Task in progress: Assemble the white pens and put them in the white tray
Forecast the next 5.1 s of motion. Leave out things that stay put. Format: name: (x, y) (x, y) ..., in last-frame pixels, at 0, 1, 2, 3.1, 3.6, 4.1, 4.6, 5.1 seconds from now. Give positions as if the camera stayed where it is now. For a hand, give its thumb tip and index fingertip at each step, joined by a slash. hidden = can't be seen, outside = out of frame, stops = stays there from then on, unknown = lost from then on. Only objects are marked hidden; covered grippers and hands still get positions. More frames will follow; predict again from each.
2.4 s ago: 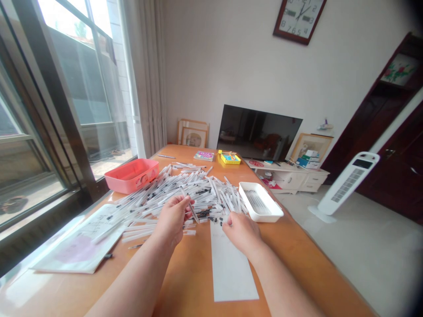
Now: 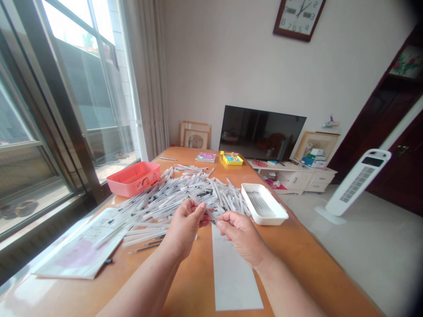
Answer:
white pen: (210, 219) (210, 219) (264, 194) (266, 204) (263, 202) (263, 202) hidden hidden
left hand: (209, 203)/(203, 210) (208, 202)/(203, 207) (206, 201)/(202, 203) (200, 199)/(195, 202) (200, 198)/(195, 201) (197, 198)/(192, 201) (188, 196)/(184, 198) (185, 217)/(190, 217)
right hand: (219, 222)/(218, 227) (219, 220)/(220, 223) (270, 203)/(268, 207) (268, 207)/(264, 208) (269, 208)/(264, 205) unknown

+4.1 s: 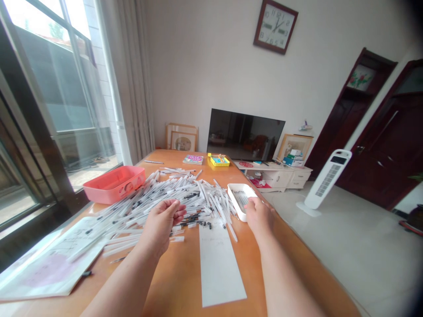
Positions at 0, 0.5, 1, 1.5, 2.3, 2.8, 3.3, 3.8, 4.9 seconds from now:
white pen barrel: hidden hidden hidden hidden hidden hidden hidden (168, 217) (190, 211)
black ink refill: hidden hidden hidden (186, 221) (206, 217) (212, 214) (212, 214) (216, 216) (214, 226)
left hand: (183, 200)/(178, 204) (174, 200)/(170, 202) (171, 221)/(177, 221) (171, 222)/(176, 222) (191, 217)/(192, 218) (161, 221)/(166, 218) (162, 220)/(166, 221) (173, 217)/(174, 220) (190, 204)/(194, 205)

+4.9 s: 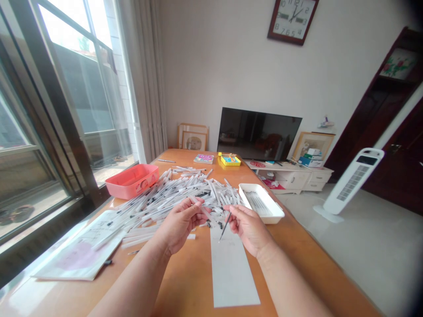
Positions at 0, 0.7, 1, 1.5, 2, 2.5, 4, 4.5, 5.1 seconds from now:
white pen barrel: (202, 210) (214, 223) (214, 223) (217, 222) (212, 220) (208, 217) (214, 221) (215, 221) (217, 225)
black ink refill: (225, 225) (237, 206) (233, 209) (226, 214) hidden hidden hidden hidden hidden
left hand: (202, 202)/(205, 203) (219, 226)/(224, 226) (220, 227)/(224, 229) (219, 229)/(221, 231) (217, 221)/(216, 226) (213, 217)/(212, 223) (215, 227)/(217, 228) (216, 228)/(217, 229) (217, 232)/(219, 231)
right hand: (231, 207)/(225, 209) (253, 197)/(247, 195) (248, 199)/(242, 197) (231, 208)/(231, 202) (228, 213)/(221, 206) (223, 224)/(226, 227) (225, 214)/(222, 214) (225, 214)/(222, 215) (222, 216)/(227, 226)

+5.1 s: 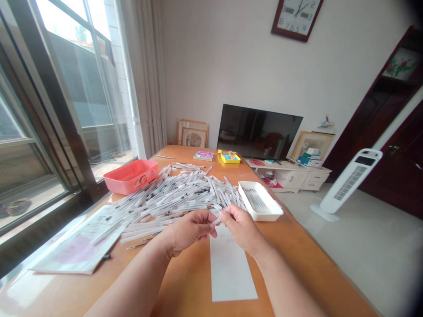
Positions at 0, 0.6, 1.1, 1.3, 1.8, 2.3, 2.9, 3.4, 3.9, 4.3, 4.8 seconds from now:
white pen barrel: (216, 221) (217, 223) (217, 223) (218, 224) (218, 222) (220, 221) (221, 221) (219, 221) (220, 221) (214, 213) (189, 210)
left hand: (217, 228)/(219, 227) (219, 229)/(219, 228) (218, 229)/(219, 229) (219, 230)/(220, 230) (218, 220)/(219, 230) (221, 222)/(219, 228) (221, 224)/(216, 229) (218, 225)/(213, 232) (218, 221)/(218, 232) (215, 214)/(211, 223) (195, 200)/(193, 203)
right hand: (221, 213)/(226, 222) (223, 212)/(229, 224) (224, 213)/(228, 225) (221, 213)/(230, 227) (224, 212)/(229, 225) (224, 210)/(232, 221) (227, 207)/(232, 219) (225, 208)/(230, 222) (226, 207)/(229, 220) (229, 204)/(227, 218) (223, 222)/(222, 222)

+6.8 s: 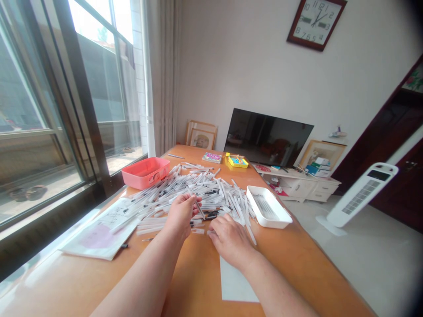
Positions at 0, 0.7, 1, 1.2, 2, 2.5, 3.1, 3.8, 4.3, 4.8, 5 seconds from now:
white pen barrel: (198, 207) (203, 206) (209, 207) (212, 208) (217, 209) (219, 209) (217, 207) (215, 203) (215, 202) (219, 202) (218, 202)
left hand: (199, 196)/(196, 199) (200, 195)/(196, 199) (202, 196)/(197, 200) (205, 196)/(199, 201) (214, 196)/(209, 201) (216, 197)/(210, 202) (215, 196)/(210, 200) (206, 193)/(201, 190) (206, 195)/(202, 188) (210, 195)/(203, 190) (210, 196)/(203, 190)
right hand: (213, 234)/(212, 233) (229, 210)/(229, 211) (224, 210)/(223, 217) (224, 210)/(222, 217) (227, 211)/(223, 219) (228, 211)/(224, 218) (228, 210)/(225, 216) (229, 211)/(226, 212) (230, 211)/(229, 211) stops

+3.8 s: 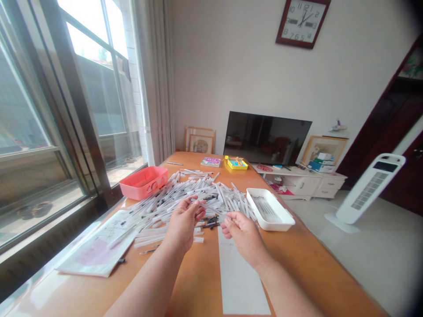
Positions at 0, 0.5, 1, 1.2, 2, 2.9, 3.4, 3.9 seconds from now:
white pen barrel: (211, 210) (212, 209) (215, 209) (215, 209) hidden (269, 208) hidden hidden
left hand: (202, 200)/(197, 198) (202, 202)/(198, 195) (206, 202)/(199, 197) (206, 203)/(199, 198) (203, 202)/(198, 198) (198, 201)/(193, 198) (190, 197)/(186, 196) (186, 196)/(181, 195)

